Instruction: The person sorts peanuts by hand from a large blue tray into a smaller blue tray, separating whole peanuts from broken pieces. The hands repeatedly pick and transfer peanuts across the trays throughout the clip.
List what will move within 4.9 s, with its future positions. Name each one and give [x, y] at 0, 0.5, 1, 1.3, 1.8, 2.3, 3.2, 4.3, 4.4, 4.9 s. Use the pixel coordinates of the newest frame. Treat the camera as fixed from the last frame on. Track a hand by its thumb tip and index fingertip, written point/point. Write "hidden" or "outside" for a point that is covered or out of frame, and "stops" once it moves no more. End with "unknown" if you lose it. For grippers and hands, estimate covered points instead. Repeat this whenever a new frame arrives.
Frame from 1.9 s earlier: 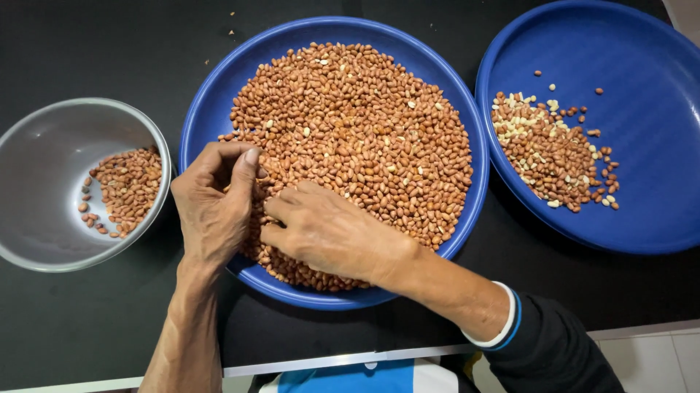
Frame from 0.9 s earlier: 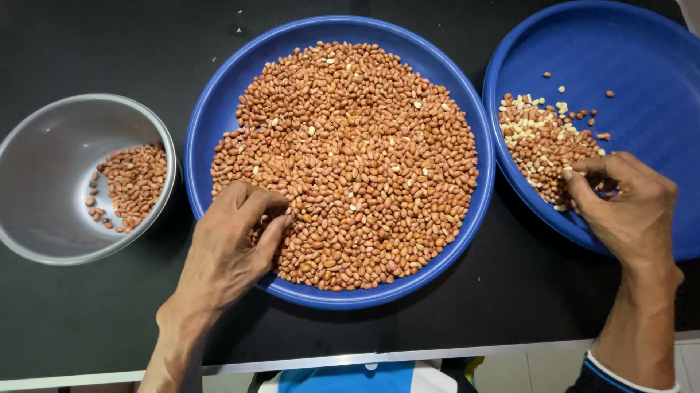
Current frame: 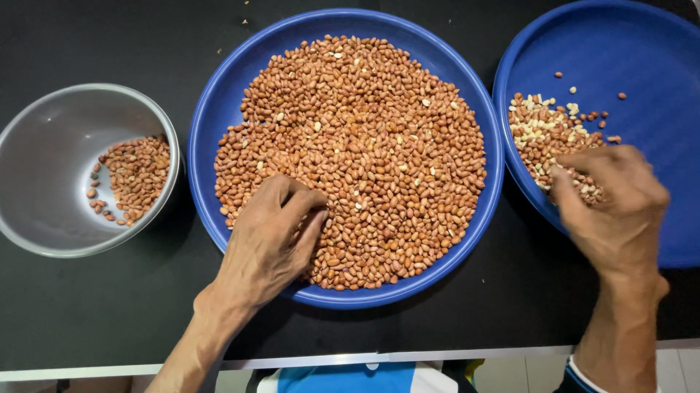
left hand: [321, 212]/[323, 203] [318, 207]/[322, 200] [332, 201]/[330, 202] [315, 196]/[321, 194] [286, 205]/[292, 202] [278, 218]/[277, 209] [330, 232]/[331, 215] [313, 205]/[314, 201] [312, 205]/[313, 201] [346, 233]/[346, 225]
right hand: [561, 169]/[564, 160] [438, 203]/[440, 198] [423, 213]/[424, 208] [412, 220]/[413, 214] [393, 229]/[390, 219] [393, 226]/[392, 220] [415, 230]/[415, 217] [363, 227]/[358, 230] [364, 228]/[361, 233] [500, 182]/[500, 175]

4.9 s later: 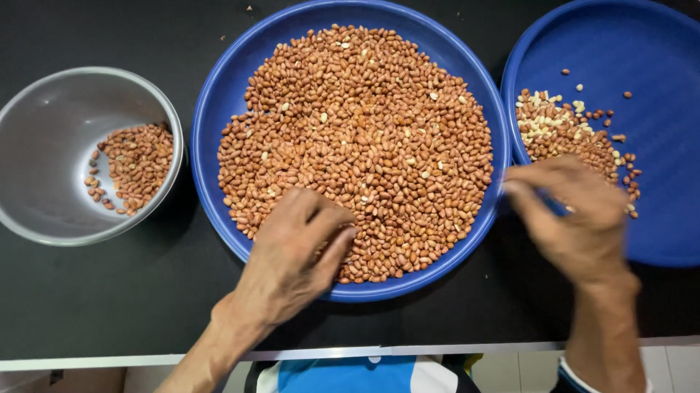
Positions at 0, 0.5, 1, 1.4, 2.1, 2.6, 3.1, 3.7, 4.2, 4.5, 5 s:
reddish-brown peanut: hidden hidden hidden hidden [365, 230] [506, 205] [591, 187] hidden hidden hidden hidden
left hand: [353, 231]/[353, 223] [350, 232]/[347, 230] [277, 206]/[282, 201] [140, 168]/[126, 138] [306, 227]/[306, 218] [304, 212]/[305, 207] [320, 220]/[323, 217] [251, 203]/[262, 194] [239, 192]/[247, 180] [360, 217]/[355, 219] [348, 216]/[347, 211]
right hand: [507, 182]/[508, 175] [549, 176]/[555, 167] [401, 229]/[396, 217] [358, 252]/[358, 241] [377, 248]/[367, 234] [507, 207]/[514, 200] [597, 187]/[601, 178] [596, 189]/[602, 176] [520, 193]/[520, 187] [426, 217]/[428, 210] [418, 220]/[421, 212]

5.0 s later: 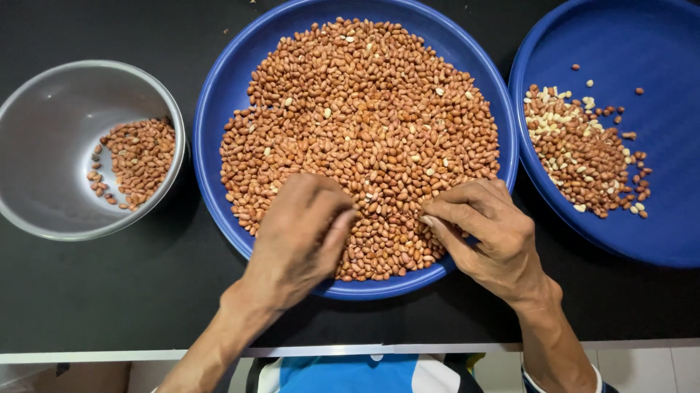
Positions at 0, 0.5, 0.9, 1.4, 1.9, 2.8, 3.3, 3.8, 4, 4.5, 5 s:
left hand: [350, 211]/[349, 207] [325, 210]/[334, 199] [353, 212]/[351, 211] [321, 207]/[329, 196] [130, 152]/[108, 119] [326, 195]/[327, 188] [317, 193]/[318, 188] [328, 212]/[332, 207] [329, 219]/[332, 211] [349, 221]/[351, 218] [346, 197]/[347, 193]
right hand: [422, 217]/[426, 209] [411, 216]/[413, 208] [413, 215]/[415, 207] [419, 210]/[420, 202] [451, 190]/[455, 184] [417, 197]/[416, 192] [346, 223]/[338, 214] [384, 223]/[387, 213] [499, 186]/[504, 180] [539, 183]/[543, 173] [401, 198]/[397, 192]

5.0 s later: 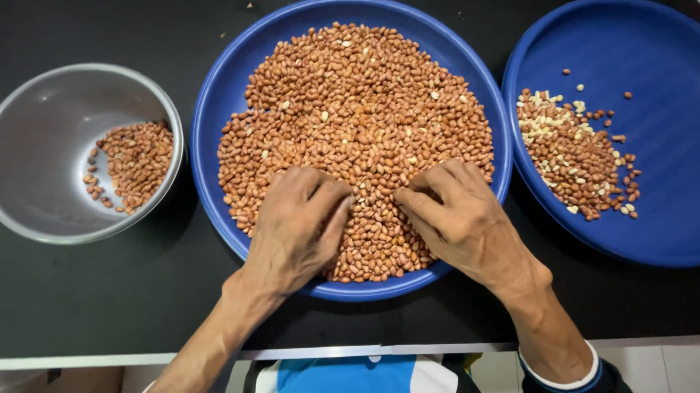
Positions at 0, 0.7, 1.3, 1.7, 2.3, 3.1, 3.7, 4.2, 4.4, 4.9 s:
left hand: [349, 200]/[350, 195] [335, 194]/[339, 190] [335, 197]/[339, 194] [360, 213]/[357, 218] [333, 211]/[341, 210] [340, 210]/[342, 219] [350, 216]/[349, 225] [351, 216]/[355, 211] [240, 188]/[249, 176] [183, 157]/[183, 148]
right hand: [403, 201]/[398, 194] [394, 215]/[396, 213] [398, 218]/[397, 213] [516, 185]/[530, 184] [614, 179]/[633, 178] [594, 183]/[604, 179] [585, 184]/[595, 178] [584, 184]/[593, 178] [587, 185]/[589, 179] [530, 186]/[535, 182]

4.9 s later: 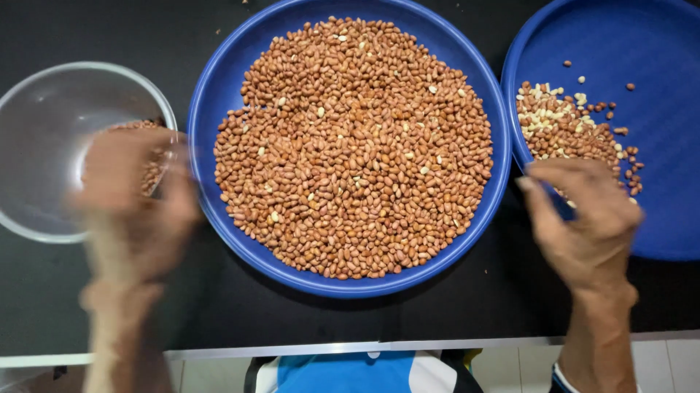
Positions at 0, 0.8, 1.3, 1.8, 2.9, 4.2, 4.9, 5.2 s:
left hand: [175, 150]/[176, 141] [322, 194]/[327, 187] [317, 192]/[320, 191] [318, 193]/[320, 192] [331, 186]/[332, 181] [407, 213]/[401, 215] [303, 183]/[309, 176] [302, 180]/[305, 175]
right hand: [527, 176]/[532, 172] [394, 187]/[394, 172] [424, 167]/[421, 159] [395, 178]/[381, 173] [594, 154]/[595, 146] [446, 219]/[439, 203] [421, 216]/[412, 208] [428, 210]/[422, 202]

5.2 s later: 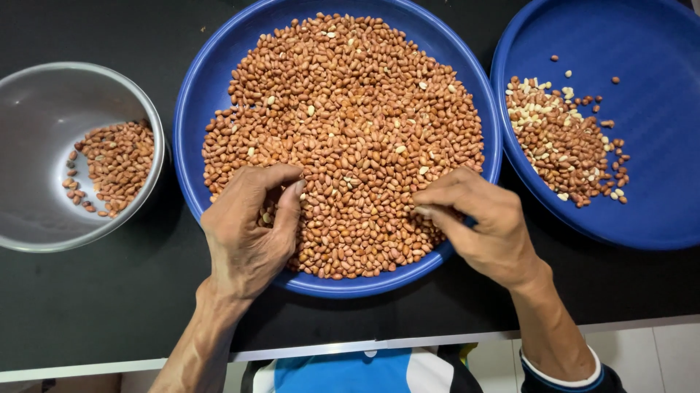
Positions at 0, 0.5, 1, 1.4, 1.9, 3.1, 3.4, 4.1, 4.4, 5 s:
reddish-brown peanut: [413, 206] [486, 169] [622, 149] hidden hidden hidden hidden hidden hidden hidden
left hand: [294, 181]/[297, 175] [293, 183]/[299, 177] [283, 185]/[290, 179] [284, 186]/[290, 179] [294, 197]/[289, 198] [290, 220]/[296, 211] [283, 216]/[287, 208] [293, 213]/[292, 210] [290, 216]/[293, 212] [289, 202]/[290, 200]
right hand: [421, 208]/[416, 200] [483, 181]/[485, 164] [625, 150]/[634, 145] [606, 148]/[630, 133] [489, 167]/[499, 160] [340, 246]/[324, 244] [337, 244]/[338, 245] [325, 229]/[321, 227] [326, 222]/[329, 227] [602, 168]/[604, 162]

